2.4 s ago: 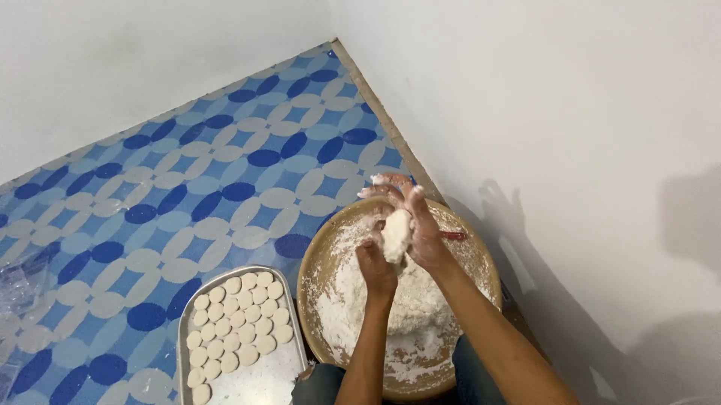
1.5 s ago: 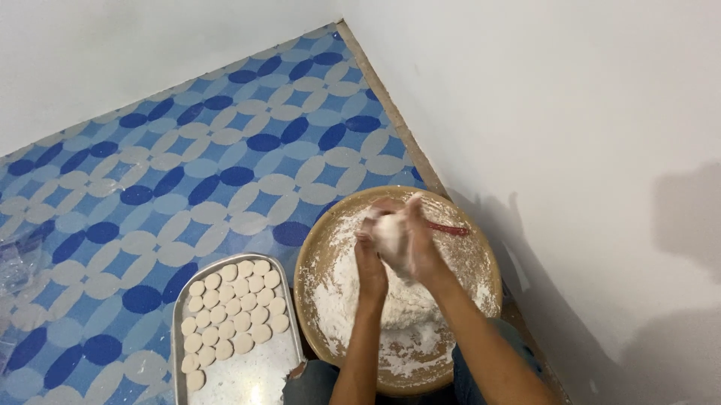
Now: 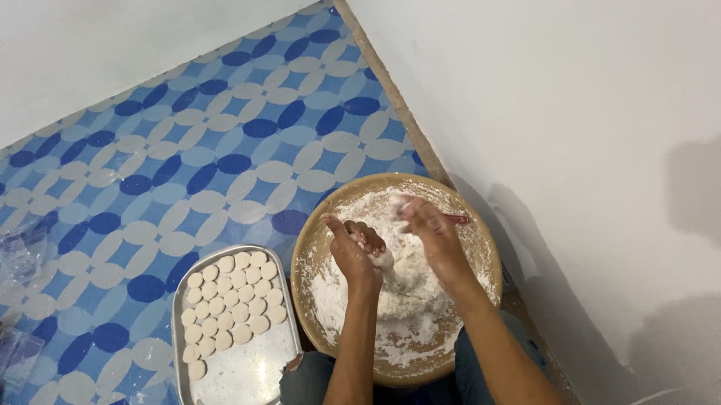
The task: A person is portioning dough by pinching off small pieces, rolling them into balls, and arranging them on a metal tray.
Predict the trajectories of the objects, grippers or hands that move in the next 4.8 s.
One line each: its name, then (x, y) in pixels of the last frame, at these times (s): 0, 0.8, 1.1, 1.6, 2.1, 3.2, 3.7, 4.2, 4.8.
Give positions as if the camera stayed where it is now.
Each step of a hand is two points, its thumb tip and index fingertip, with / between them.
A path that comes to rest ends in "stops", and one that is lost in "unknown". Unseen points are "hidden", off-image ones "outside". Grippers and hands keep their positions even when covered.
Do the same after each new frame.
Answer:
long dough roll: (375, 252) (456, 265) (463, 230) (414, 224) (385, 228) (397, 212) (392, 216) (387, 223) (381, 290)
small dough ball: hidden hidden hidden hidden hidden (435, 230) (443, 229) (455, 228) (411, 220)
left hand: (316, 218)/(358, 242) (387, 251)/(423, 258) (381, 219)/(388, 257) (395, 231)/(374, 216) (428, 250)/(426, 227) (433, 241)/(433, 225) (430, 242)/(433, 231) (430, 239)/(430, 223) (383, 190)/(407, 191)
right hand: (404, 205)/(397, 196) (493, 189)/(407, 206) (412, 221)/(426, 153) (429, 232)/(436, 230) (439, 247)/(435, 225) (439, 239)/(437, 218) (442, 235)/(444, 224) (457, 233)/(464, 227) (417, 248)/(413, 197)

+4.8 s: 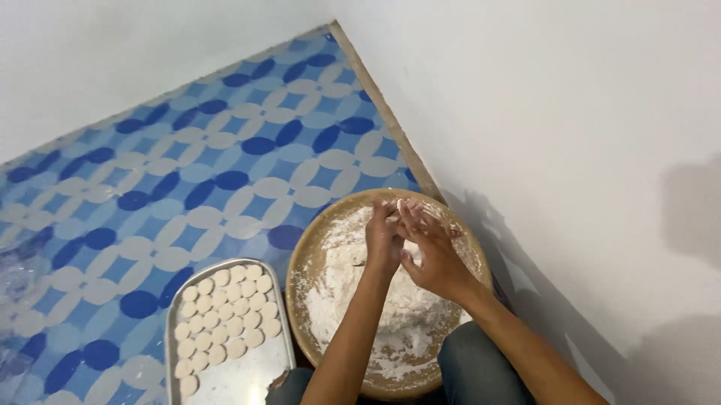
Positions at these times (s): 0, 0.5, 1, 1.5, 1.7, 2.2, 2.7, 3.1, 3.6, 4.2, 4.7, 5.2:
small dough ball: (400, 228) (358, 254) (358, 241) (382, 253) (386, 249) (373, 256) (353, 264) (344, 269) (346, 267) (356, 293) (368, 272) (357, 265)
left hand: (373, 200)/(396, 202) (320, 226)/(347, 219) (347, 236)/(351, 208) (328, 233)/(373, 225) (327, 235)/(368, 222) (318, 234)/(357, 230) (315, 237)/(355, 221) (308, 234)/(339, 219) (295, 243)/(344, 216) (300, 247)/(341, 220) (334, 236)/(370, 237) (347, 235)/(353, 224)
right hand: (405, 254)/(401, 206) (363, 270)/(372, 258) (385, 228)/(381, 220) (375, 261)/(366, 227) (384, 252)/(368, 225) (384, 257)/(369, 248) (358, 280)/(341, 257) (352, 289)/(337, 264) (354, 282)/(343, 245) (351, 296)/(349, 238) (398, 244)/(366, 237) (372, 277)/(356, 257)

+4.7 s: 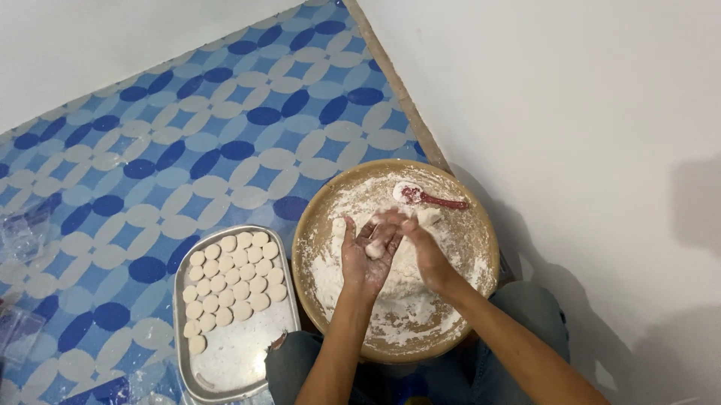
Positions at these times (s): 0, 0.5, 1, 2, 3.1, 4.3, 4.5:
small dough ball: (375, 249) (364, 241) (365, 239) (367, 235) (379, 239) (359, 247) (365, 245)
left hand: (341, 212)/(378, 214) (355, 211)/(361, 201) (352, 225)/(401, 205) (356, 233)/(346, 214) (370, 238)/(359, 217) (357, 236)/(357, 222) (363, 237)/(361, 220)
right hand: (407, 220)/(374, 213) (378, 253)/(363, 232) (360, 259)/(356, 206) (387, 222)/(385, 180) (382, 258)/(372, 222) (432, 235)/(426, 224) (433, 243)/(428, 236)

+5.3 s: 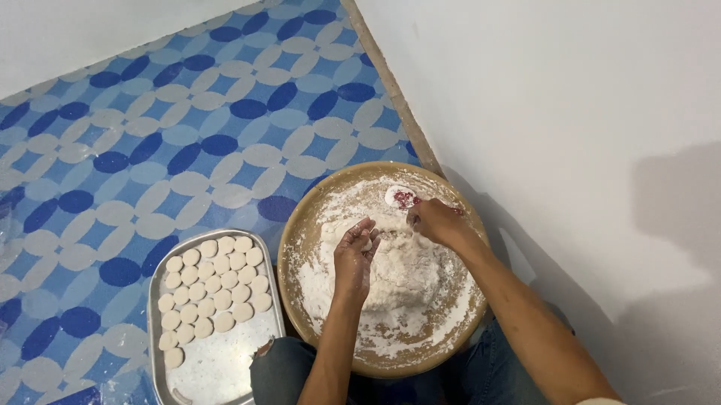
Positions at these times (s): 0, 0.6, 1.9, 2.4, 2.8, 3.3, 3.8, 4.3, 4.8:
left hand: (365, 232)/(366, 220) (364, 221)/(367, 210) (350, 220)/(359, 214) (357, 233)/(373, 208) (330, 226)/(356, 209) (333, 226)/(361, 212) (315, 232)/(357, 205) (358, 243)/(392, 208) (347, 240)/(396, 215)
right hand: (417, 230)/(412, 228) (389, 248)/(363, 193) (367, 256)/(371, 185) (392, 197)/(377, 180) (380, 240)/(370, 235) (371, 263)/(357, 226) (353, 307)/(336, 253) (338, 269)/(330, 210) (363, 276)/(341, 214)

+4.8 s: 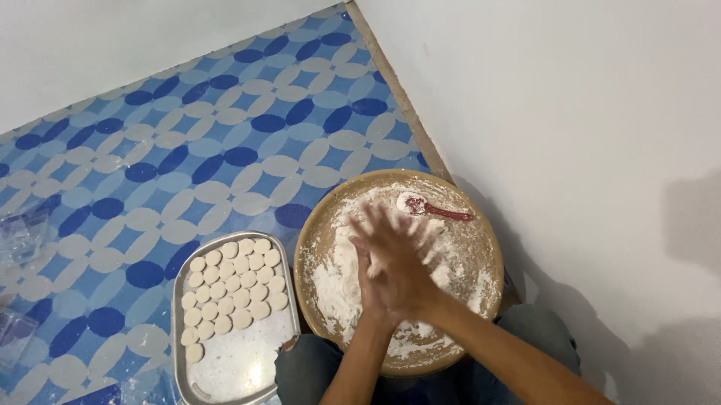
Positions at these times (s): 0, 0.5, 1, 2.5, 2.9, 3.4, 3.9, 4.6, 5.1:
left hand: (352, 244)/(399, 222) (337, 238)/(381, 211) (309, 248)/(354, 210) (323, 253)/(360, 222) (324, 248)/(375, 220) (383, 233)/(384, 213) (333, 246)/(373, 222) (303, 246)/(354, 211) (313, 241)/(358, 216)
right hand: (364, 274)/(346, 217) (339, 334)/(310, 267) (355, 297)/(337, 246) (325, 294)/(327, 220) (356, 258)/(344, 207) (389, 198)/(402, 153) (358, 254)/(344, 209) (344, 299)/(331, 228) (358, 271)/(354, 211)

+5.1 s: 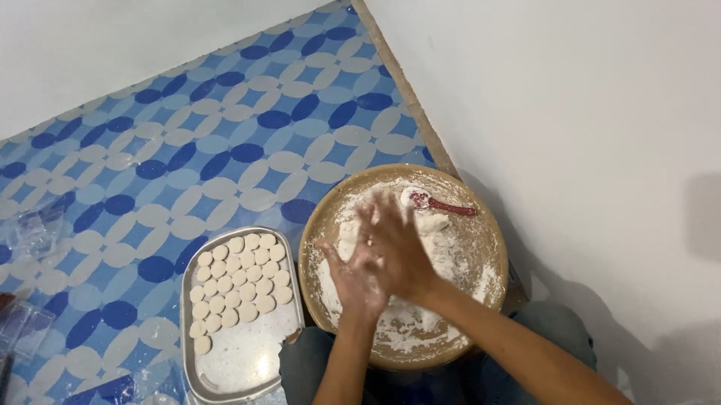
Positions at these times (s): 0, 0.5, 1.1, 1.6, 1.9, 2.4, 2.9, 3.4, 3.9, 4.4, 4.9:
small dough ball: hidden hidden hidden (356, 273) (355, 277) (374, 297) (406, 309) (432, 318) (447, 310) (425, 315) (408, 303)
left hand: (313, 236)/(359, 211) (344, 233)/(386, 212) (313, 242)/(361, 214) (371, 263)/(357, 244) (330, 252)/(363, 265) (389, 286)/(385, 276) (414, 339)/(373, 314) (464, 352)/(430, 317) (457, 336)/(431, 300) (428, 320)/(434, 300) (414, 304)/(417, 291)
right hand: (358, 266)/(353, 206) (335, 290)/(338, 217) (344, 333)/(326, 259) (410, 193)/(417, 160) (422, 192)/(426, 170) (437, 182)/(439, 166) (437, 200)/(446, 185) (435, 198)/(442, 182) (462, 237)/(464, 231) (453, 312)/(456, 313) (454, 301)/(455, 290)

